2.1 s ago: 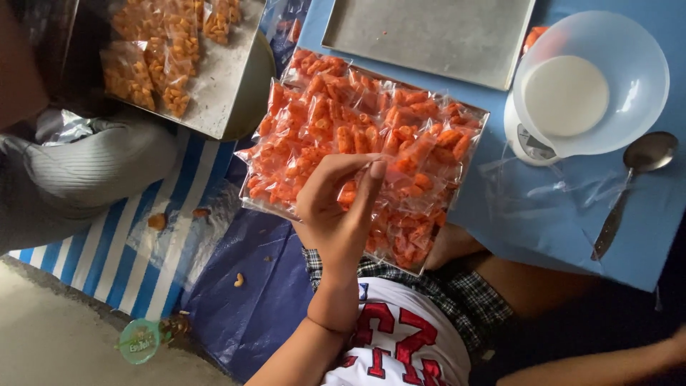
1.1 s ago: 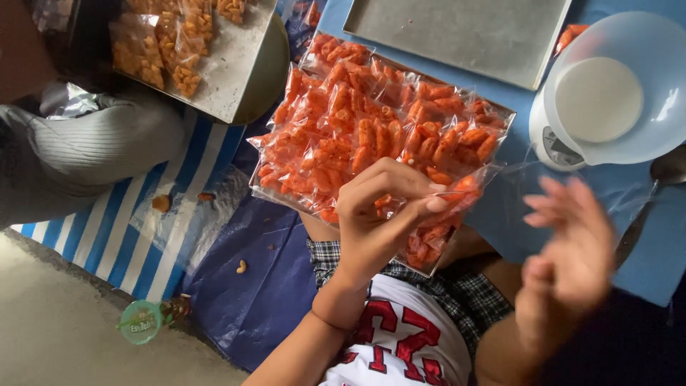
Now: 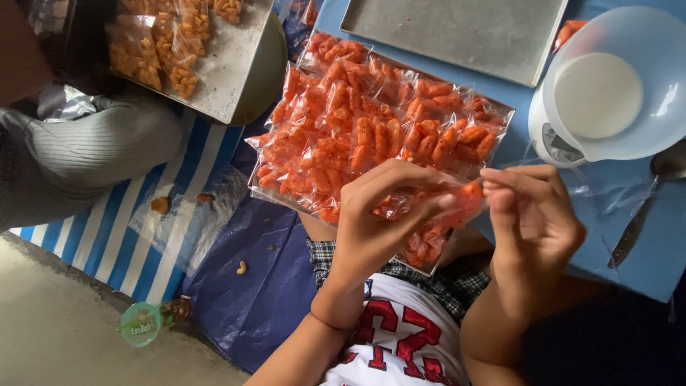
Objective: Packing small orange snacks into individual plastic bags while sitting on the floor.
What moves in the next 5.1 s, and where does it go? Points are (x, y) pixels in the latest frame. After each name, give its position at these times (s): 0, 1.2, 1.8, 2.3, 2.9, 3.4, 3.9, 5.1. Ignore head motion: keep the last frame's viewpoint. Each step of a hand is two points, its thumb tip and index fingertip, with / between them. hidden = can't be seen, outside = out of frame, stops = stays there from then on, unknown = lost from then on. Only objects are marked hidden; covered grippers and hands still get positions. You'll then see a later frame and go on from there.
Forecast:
small clear bag of orange snacks: (463, 199) (463, 191) (468, 205) (466, 206) (467, 199) (475, 187) (473, 196) (469, 200)
left hand: (454, 205)/(450, 183) (474, 234)/(460, 169) (457, 206)/(458, 197) (447, 206)/(451, 207) (450, 215)/(451, 200) (454, 197)/(454, 191) (460, 209)/(437, 186) (449, 191)/(440, 200)
right hand: (488, 190)/(489, 178) (481, 192)/(489, 194) (489, 199)/(493, 179) (476, 197)/(480, 204) (478, 190)/(489, 200) (538, 215)/(519, 163) (490, 191)/(500, 190) (511, 199)/(496, 182)

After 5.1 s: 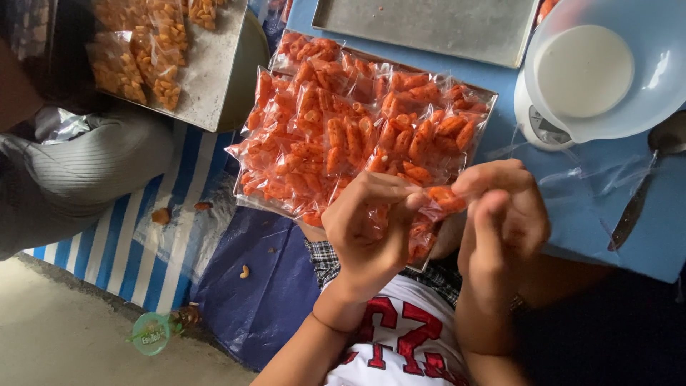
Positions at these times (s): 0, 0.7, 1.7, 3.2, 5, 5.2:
small clear bag of orange snacks: (443, 200) (440, 210) (316, 195) (267, 138) (298, 138) (298, 138)
left hand: (419, 194)/(411, 203) (415, 204)/(417, 214) (313, 201)/(296, 188) (261, 166)/(273, 150) (214, 202)/(220, 186) (215, 197)/(221, 184)
right hand: (485, 198)/(472, 179) (463, 203)/(452, 197) (537, 153)/(504, 103) (611, 239)/(560, 173) unknown

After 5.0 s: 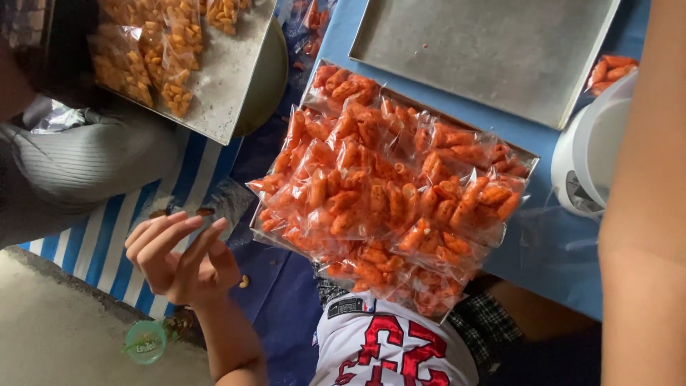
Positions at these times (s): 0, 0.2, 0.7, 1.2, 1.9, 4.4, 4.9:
small clear bag of orange snacks: hidden hidden hidden (484, 228) (485, 312) (456, 274) (458, 279)
left hand: (216, 242)/(223, 223) (217, 235)/(224, 220) (206, 306)/(207, 284) (457, 342)/(418, 257) (479, 320)/(471, 294) (425, 275)/(407, 261) (430, 274)/(413, 265)

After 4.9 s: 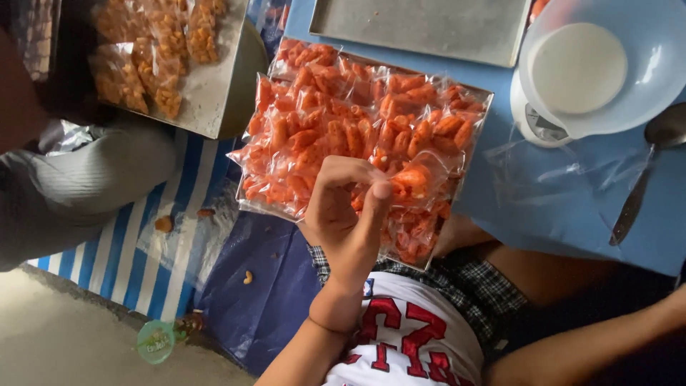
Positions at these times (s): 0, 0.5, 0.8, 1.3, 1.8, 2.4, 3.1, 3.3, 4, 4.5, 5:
small clear bag of orange snacks: (414, 182) (435, 197) (437, 198) (432, 191) (435, 200) (427, 202) (425, 198) (430, 198) (437, 203) stops
left hand: (387, 179)/(375, 179) (412, 191)/(401, 192) (409, 198)/(405, 197) (426, 190)/(414, 162) (419, 193)/(409, 191) (411, 192)/(403, 188) (415, 198)/(409, 189) (415, 197)/(408, 180) (414, 201)/(421, 195) (410, 204)/(413, 204) (404, 209)/(407, 204)

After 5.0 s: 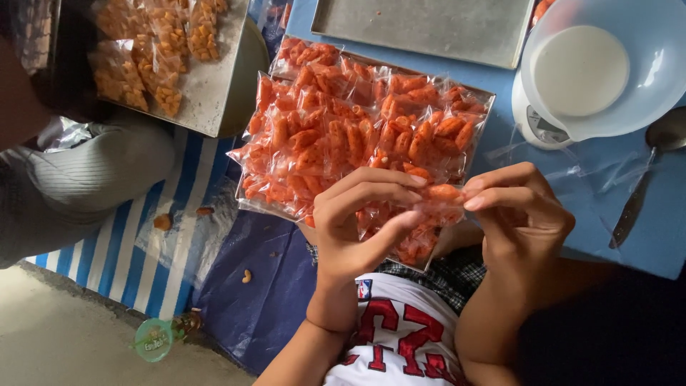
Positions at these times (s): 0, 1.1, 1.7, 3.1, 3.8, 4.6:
small clear bag of orange snacks: (444, 199) (451, 207) (451, 206) (336, 228) (319, 165) (319, 165)
left hand: (415, 205)/(418, 201) (438, 207)/(434, 198) (438, 209)/(432, 199) (322, 251)/(307, 247) (343, 203)/(347, 198) (350, 248)/(342, 226)
right hand: (465, 189)/(470, 206) (454, 207)/(473, 206) (458, 228)/(468, 170) (575, 222)/(514, 169) (613, 213)/(569, 188) (570, 147)/(575, 127)

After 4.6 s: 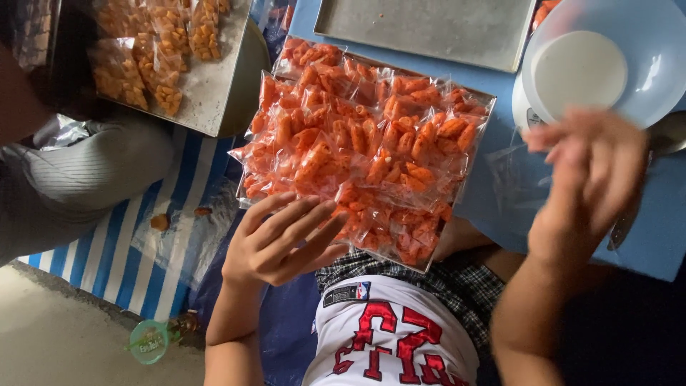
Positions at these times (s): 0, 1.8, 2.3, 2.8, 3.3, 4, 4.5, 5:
small clear bag of orange snacks: hidden (538, 4) (512, 137) (497, 125) (492, 122) (486, 117) (490, 119) (535, 139)
left hand: (351, 243)/(344, 220) (308, 230)/(269, 185) (482, 136)/(470, 118) (483, 110)/(441, 111) (470, 110)/(461, 87) (492, 112)/(440, 41) (481, 88)/(466, 73) (545, 113)/(533, 85)
right hand: (573, 141)/(578, 122) outside (557, 128)/(557, 118) (528, 112)/(530, 106) (532, 99)/(538, 99) (488, 144)/(499, 103) (543, 124)/(508, 130) (503, 143)/(505, 113)

